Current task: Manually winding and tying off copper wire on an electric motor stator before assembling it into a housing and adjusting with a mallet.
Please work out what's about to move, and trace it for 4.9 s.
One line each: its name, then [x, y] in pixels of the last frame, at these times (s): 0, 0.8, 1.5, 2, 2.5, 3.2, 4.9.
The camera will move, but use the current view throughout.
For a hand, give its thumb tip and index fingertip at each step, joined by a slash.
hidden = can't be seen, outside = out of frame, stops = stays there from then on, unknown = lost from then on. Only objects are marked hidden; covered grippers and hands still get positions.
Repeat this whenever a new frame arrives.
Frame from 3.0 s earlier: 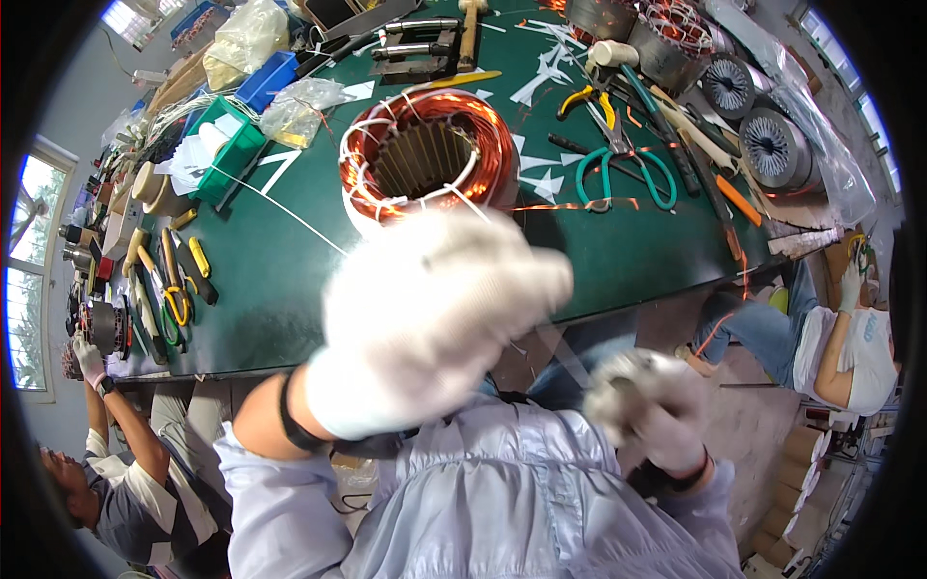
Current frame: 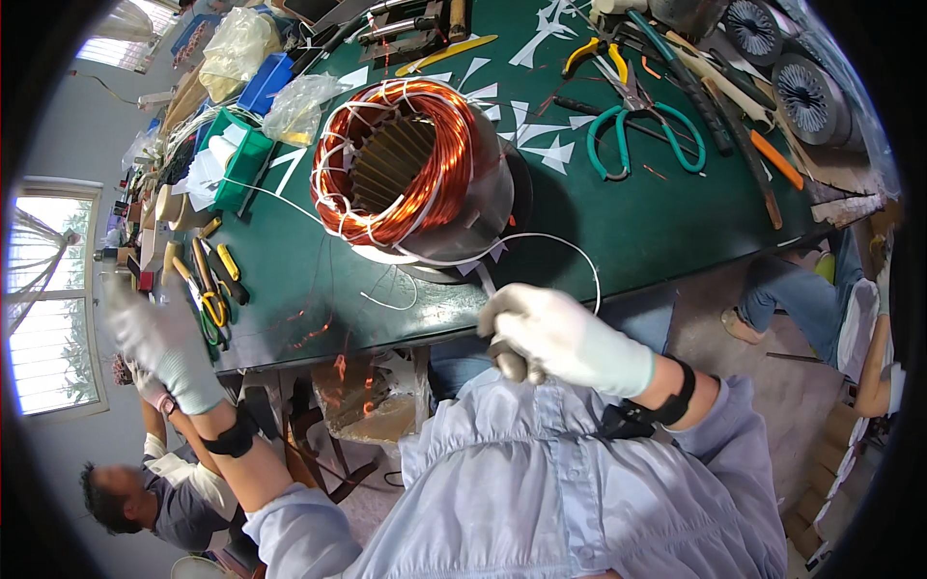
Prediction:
copper-wound motor stator: [410, 174] [430, 168] [405, 160] [394, 158] [405, 145] [416, 166] [429, 173]
white lacing cord: [568, 245] [448, 238] [592, 229] [484, 195] [475, 162] [438, 284] [570, 315]
thin metal lacing needle: [485, 279] [468, 256] [505, 186] [541, 119] [501, 121] [539, 165] hidden
left hand: [168, 259]/[125, 244] [380, 163]/[399, 129] [434, 229]/[460, 200] [461, 301]/[465, 250] [445, 257]/[433, 206] [446, 247]/[453, 218] [406, 244]/[389, 174]
right hand: [507, 323]/[490, 334] [459, 268]/[447, 290] [754, 297]/[762, 261] [555, 198]/[538, 238] [469, 167]/[461, 180] [538, 196]/[494, 241] [846, 353]/[815, 383]

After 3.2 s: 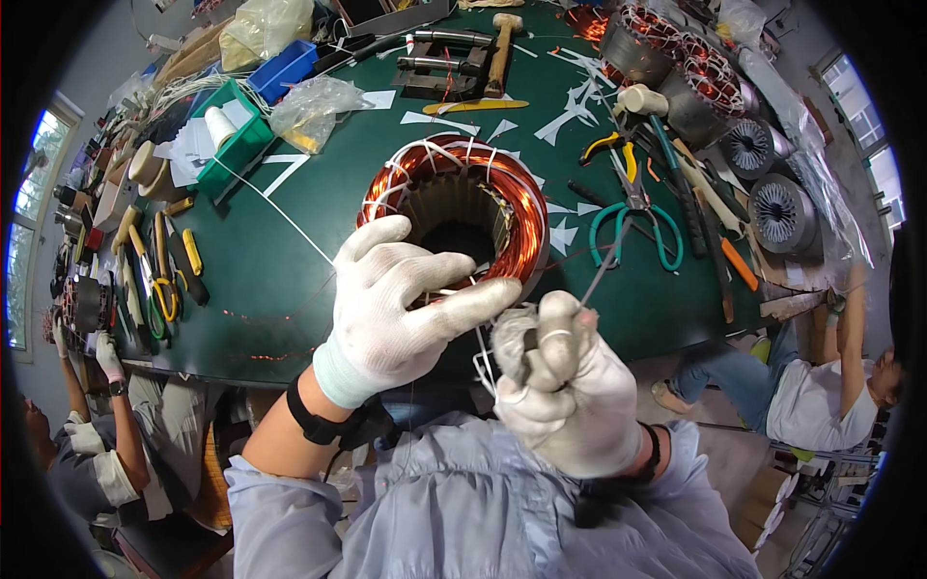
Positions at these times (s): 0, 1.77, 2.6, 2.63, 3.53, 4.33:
white lacing cord: [484, 359] [545, 381] [562, 397] [561, 399] [587, 415] [514, 422]
thin metal lacing needle: [601, 271] hidden [750, 363] [751, 363] [721, 364] [718, 383]
left hand: [467, 313]/[490, 290] [430, 304]/[457, 238] [598, 471]/[602, 456] [597, 474]/[601, 454] [567, 439]/[570, 424] [516, 425]/[478, 417]
right hand: [588, 294]/[551, 330] [784, 421]/[756, 445] [738, 390]/[725, 371] [738, 389]/[726, 370] [707, 400]/[675, 386] [678, 414]/[625, 392]

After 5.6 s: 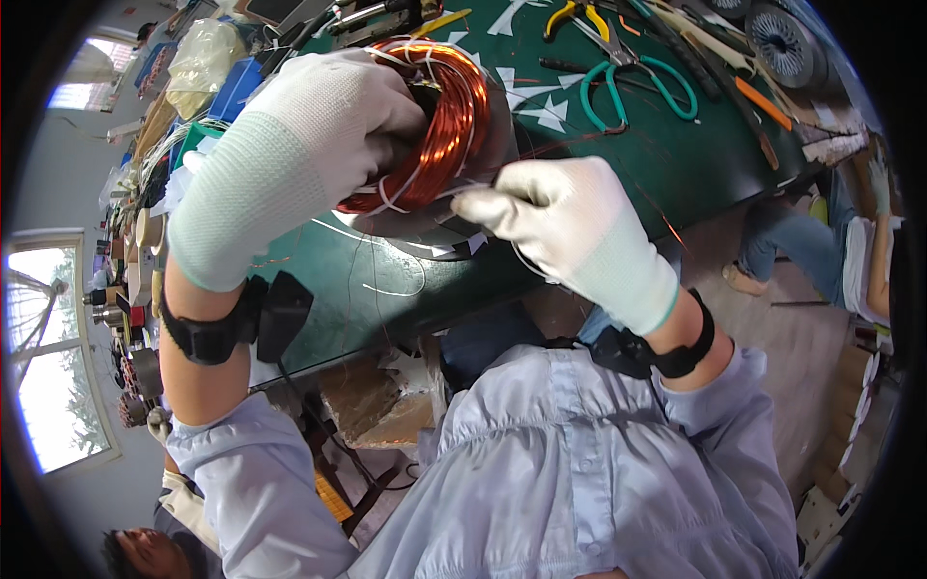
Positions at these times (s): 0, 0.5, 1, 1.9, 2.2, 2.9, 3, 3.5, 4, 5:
copper-wound motor stator: [420, 142] [402, 146] [386, 138] [420, 134] [399, 127] [399, 127] [399, 127] [399, 127] [399, 127] [413, 129]
white lacing cord: [463, 188] [603, 222] [478, 206] [653, 199] [646, 262] [595, 298] [577, 279] [518, 256] [487, 228] [546, 193]
left hand: [365, 142]/[398, 124] [409, 202]/[442, 169] [522, 336]/[546, 304] [415, 187]/[395, 168] [470, 303]/[496, 277] [498, 157]/[539, 98] [500, 108]/[520, 64] [292, 334]/[290, 306] [243, 129]/[265, 96] [435, 187]/[473, 148]
right hand: [482, 202]/[500, 210] [732, 255]/[718, 221] [541, 193]/[525, 251] unknown

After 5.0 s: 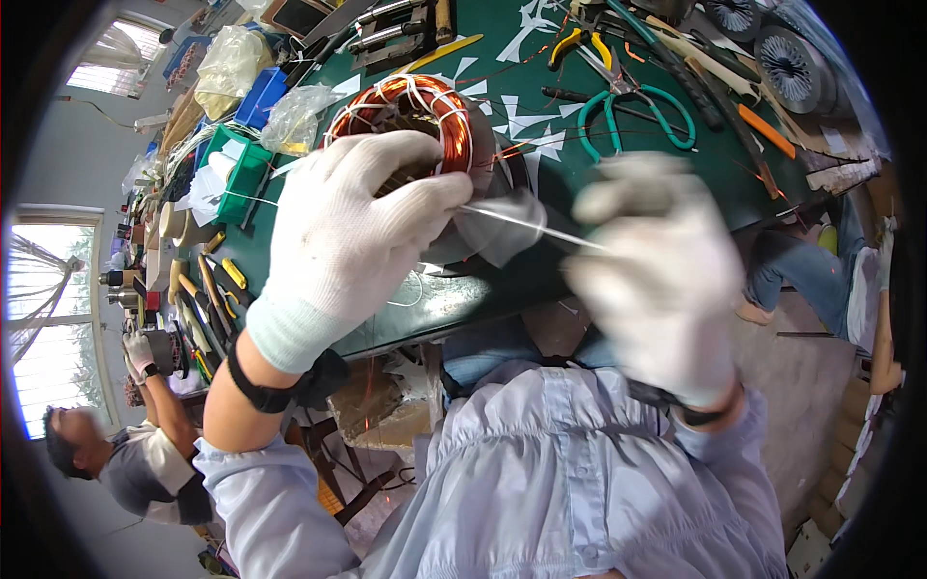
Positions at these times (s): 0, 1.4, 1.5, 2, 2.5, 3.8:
copper-wound motor stator: [420, 159] [429, 161] [429, 160] [434, 162] [434, 174] [458, 192]
white lacing cord: [529, 226] [465, 236] [454, 216] [590, 267] [470, 247] [513, 189]
left hand: [434, 214]/[466, 184] [480, 249]/[440, 185] [473, 221]/[435, 200] [462, 218]/[430, 193] [440, 232]/[405, 189] [457, 173]/[479, 146]
right hand: [610, 279]/[628, 263] [469, 342]/[475, 322] [470, 334]/[473, 320] [771, 277]/[752, 261] [510, 276]/[493, 303] [586, 56]/[556, 87]

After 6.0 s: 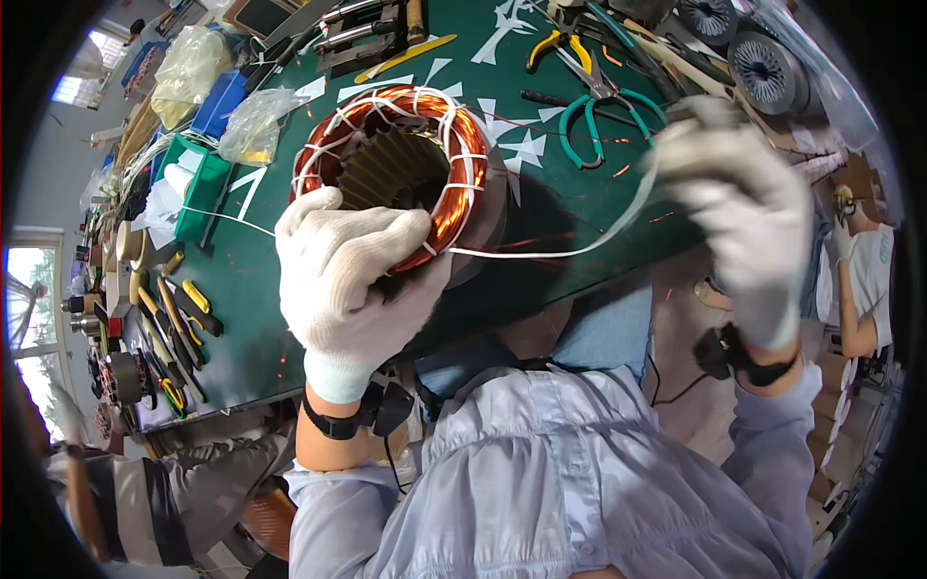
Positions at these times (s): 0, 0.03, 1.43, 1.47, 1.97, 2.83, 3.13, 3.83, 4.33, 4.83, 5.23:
copper-wound motor stator: [398, 181] [394, 181] [395, 179] [394, 180] [393, 184] [386, 195] [390, 171] [404, 188] [385, 195] [363, 203] [363, 203]
white lacing cord: [572, 252] [550, 251] [500, 184] [507, 167] [509, 227] [544, 196] [492, 154] [513, 269] [494, 318] [417, 346] [415, 346]
green-handled scissors: [604, 100] [604, 100] [604, 100] [604, 100] [604, 100] [604, 100] [604, 100] [604, 100] [595, 99] [637, 259] [493, 305]
left hand: [429, 244]/[421, 225] [427, 245]/[419, 226] [421, 252]/[413, 230] [423, 252]/[416, 231] [426, 248]/[417, 232] [428, 256]/[415, 243] [452, 232]/[425, 207] [438, 251]/[406, 223] [398, 252]/[401, 221] [394, 304]/[373, 302] [391, 314]/[373, 307]
right hand: [748, 178]/[739, 120] [680, 188]/[661, 150] [472, 341]/[457, 284] [475, 362]/[452, 293] [545, 173]/[545, 162] [648, 209]/[642, 178] [616, 162]/[580, 201] [575, 345]/[571, 323] [591, 122]/[626, 95] [634, 327]/[568, 222] [477, 375]/[461, 313]

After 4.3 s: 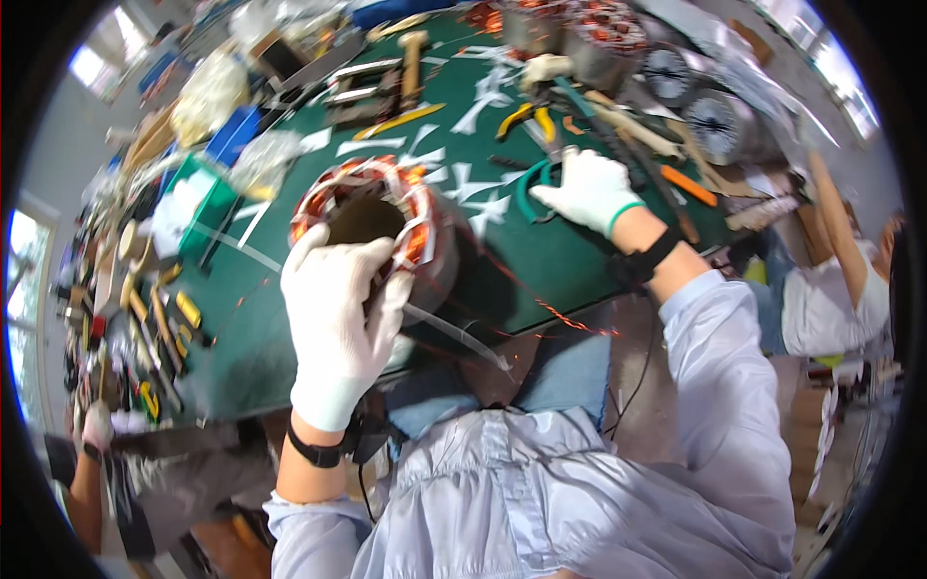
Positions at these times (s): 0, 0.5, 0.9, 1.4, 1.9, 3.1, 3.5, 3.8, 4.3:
white lacing cord: [452, 333] [389, 359] [388, 357] [374, 383] [201, 235] hidden hidden hidden hidden
green-handled scissors: [550, 166] [568, 279] [456, 325] [550, 146] [547, 133] stops
yellow and orange lighter: [405, 174] [405, 174] [405, 174] [405, 174] [405, 174] [444, 355] [422, 334] [422, 333] [437, 325]
left hand: [380, 278]/[386, 252] [372, 325]/[357, 318] [369, 332]/[357, 322] [343, 440]/[327, 436] [166, 92]/[187, 93] [383, 311]/[372, 257] [324, 293]/[350, 247] stops
right hand: [547, 187]/[579, 162] [556, 327]/[512, 260] [436, 370]/[427, 332] [560, 212]/[555, 158] [539, 188]/[533, 194] [440, 328]/[418, 369] [418, 300]/[405, 357] [419, 303]/[404, 353] [440, 289]/[416, 345]

